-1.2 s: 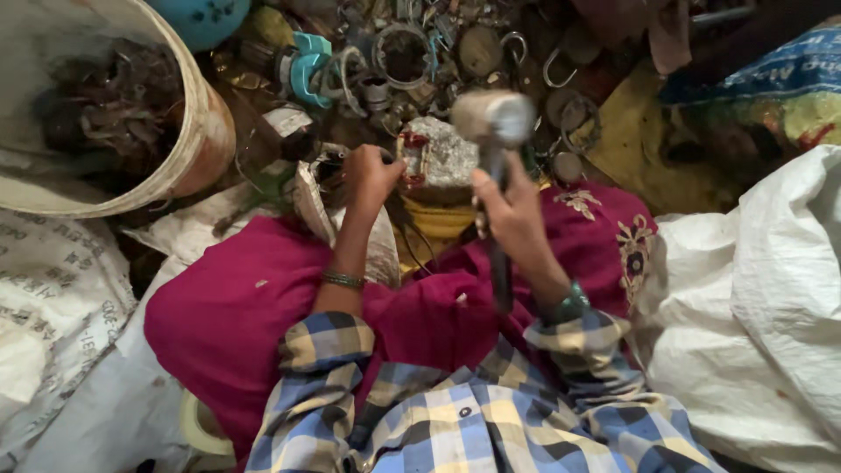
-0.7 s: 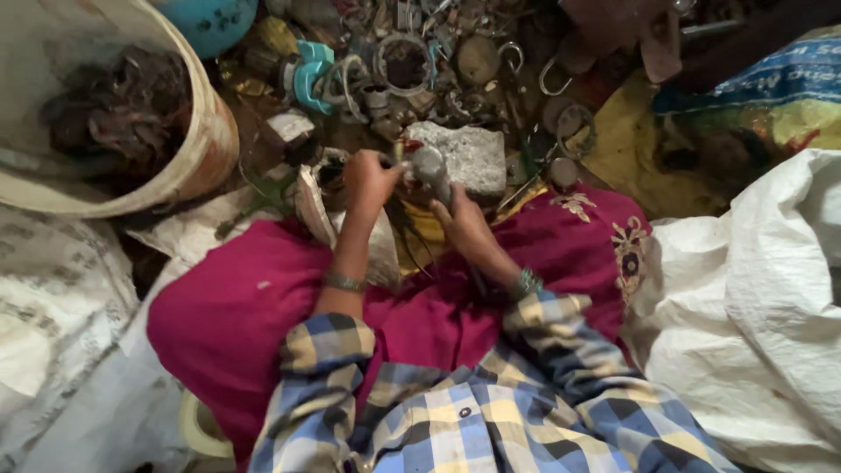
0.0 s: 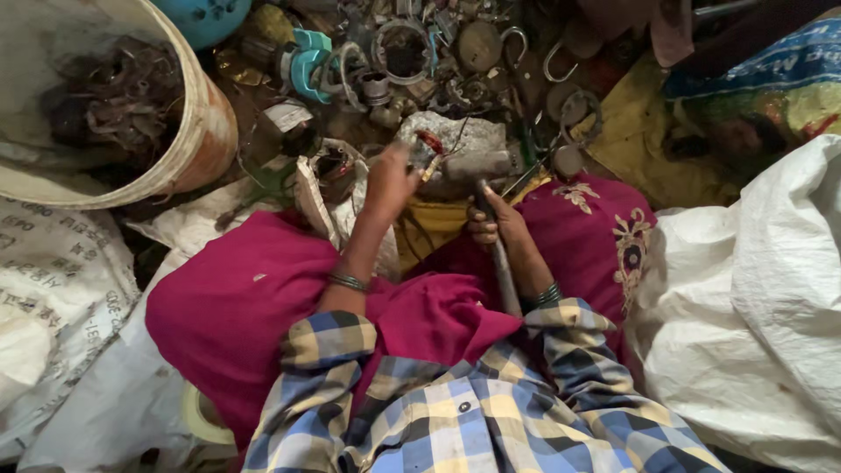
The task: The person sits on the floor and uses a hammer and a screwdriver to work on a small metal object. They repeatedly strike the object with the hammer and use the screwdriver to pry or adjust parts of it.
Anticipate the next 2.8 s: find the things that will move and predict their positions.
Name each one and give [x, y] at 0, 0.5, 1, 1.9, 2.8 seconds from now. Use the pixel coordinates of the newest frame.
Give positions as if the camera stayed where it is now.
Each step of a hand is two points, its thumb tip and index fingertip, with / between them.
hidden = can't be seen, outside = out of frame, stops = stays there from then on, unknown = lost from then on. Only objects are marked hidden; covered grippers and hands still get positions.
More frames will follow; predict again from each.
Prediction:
metal-headed hammer: [486, 204] [559, 180] [486, 195] [524, 156] [494, 195]
left hand: [420, 174]/[413, 149] [411, 165]/[396, 163] [409, 163]/[388, 160] [409, 161]/[396, 161] [408, 152]/[393, 146]
right hand: [489, 189]/[476, 201] [533, 199]/[529, 187] [471, 190]/[475, 182] [518, 170]/[517, 155] [504, 179]/[487, 194]

